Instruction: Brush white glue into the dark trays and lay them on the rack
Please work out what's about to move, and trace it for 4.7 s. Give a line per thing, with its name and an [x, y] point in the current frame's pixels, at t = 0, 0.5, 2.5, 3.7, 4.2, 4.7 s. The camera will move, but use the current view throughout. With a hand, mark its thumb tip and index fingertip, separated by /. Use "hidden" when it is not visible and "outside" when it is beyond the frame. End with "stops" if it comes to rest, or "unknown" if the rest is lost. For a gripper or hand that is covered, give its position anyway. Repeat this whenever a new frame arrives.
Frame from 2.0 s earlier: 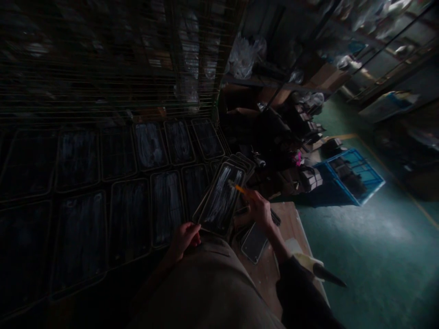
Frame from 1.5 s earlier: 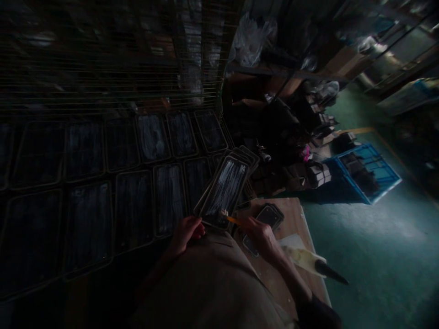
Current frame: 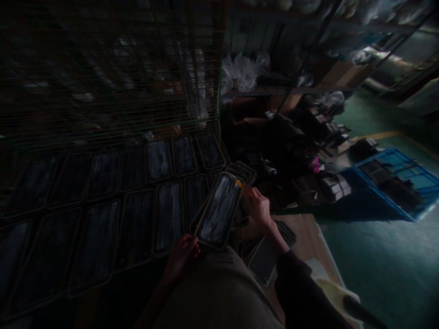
orange-handled brush: [242, 186] [244, 204] hidden hidden hidden [155, 175]
dark rectangular tray: [219, 209] [219, 209] [50, 166] [23, 185] stops
left hand: [199, 237]/[195, 240] [200, 238]/[196, 241] outside outside [149, 223]/[155, 226] [64, 234]/[70, 241]
right hand: [246, 193]/[242, 188] [255, 214]/[251, 208] unknown

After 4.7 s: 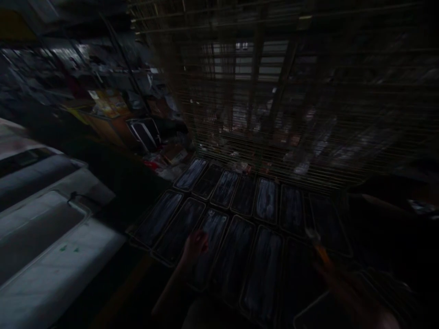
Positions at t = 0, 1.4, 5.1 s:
orange-handled brush: [321, 251] [181, 181] hidden
left hand: [210, 233]/[207, 240] [175, 184]/[176, 187] unknown
right hand: [336, 288]/[329, 273] [186, 177]/[186, 181] unknown

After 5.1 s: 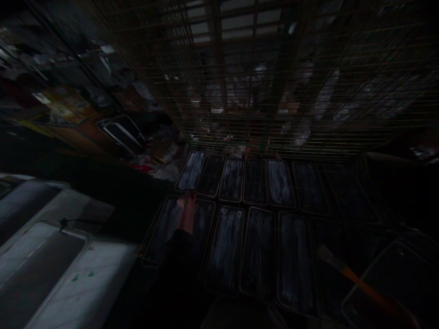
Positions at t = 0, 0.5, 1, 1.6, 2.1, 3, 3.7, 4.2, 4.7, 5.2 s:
dark rectangular tray: [391, 292] [391, 292] [391, 292] [397, 306] [398, 308] [403, 309] [408, 307] [410, 309] [414, 314] [411, 313]

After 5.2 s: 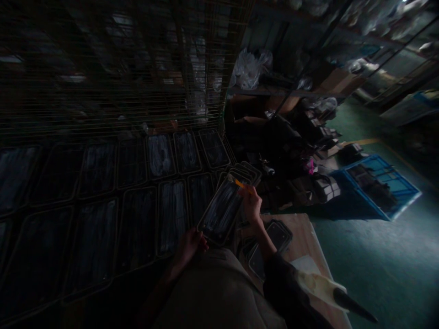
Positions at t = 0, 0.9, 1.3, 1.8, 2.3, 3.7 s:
orange-handled brush: [239, 184] [240, 195] [249, 195] [243, 227] [255, 196] [233, 241]
right hand: [246, 190]/[244, 187] [246, 203]/[242, 199] [255, 203]/[251, 198] [255, 230]/[251, 228] [267, 197]/[262, 196] [246, 241]/[243, 245]

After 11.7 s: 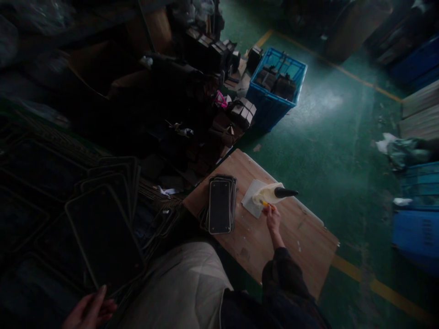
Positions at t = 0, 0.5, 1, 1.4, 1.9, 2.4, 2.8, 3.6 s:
orange-handled brush: [266, 205] [268, 213] [264, 219] [157, 208] [27, 231] [73, 286] [38, 318] [32, 298]
dark rectangular tray: hidden [106, 240] [104, 242] [94, 249] [83, 259] [79, 259] stops
right hand: [268, 205]/[267, 204] [275, 211]/[273, 214] [271, 217]/[269, 220] [168, 213]/[174, 206] [24, 243]/[43, 230] [83, 299]/[88, 287] [38, 314]/[55, 297] [40, 301]/[45, 290]

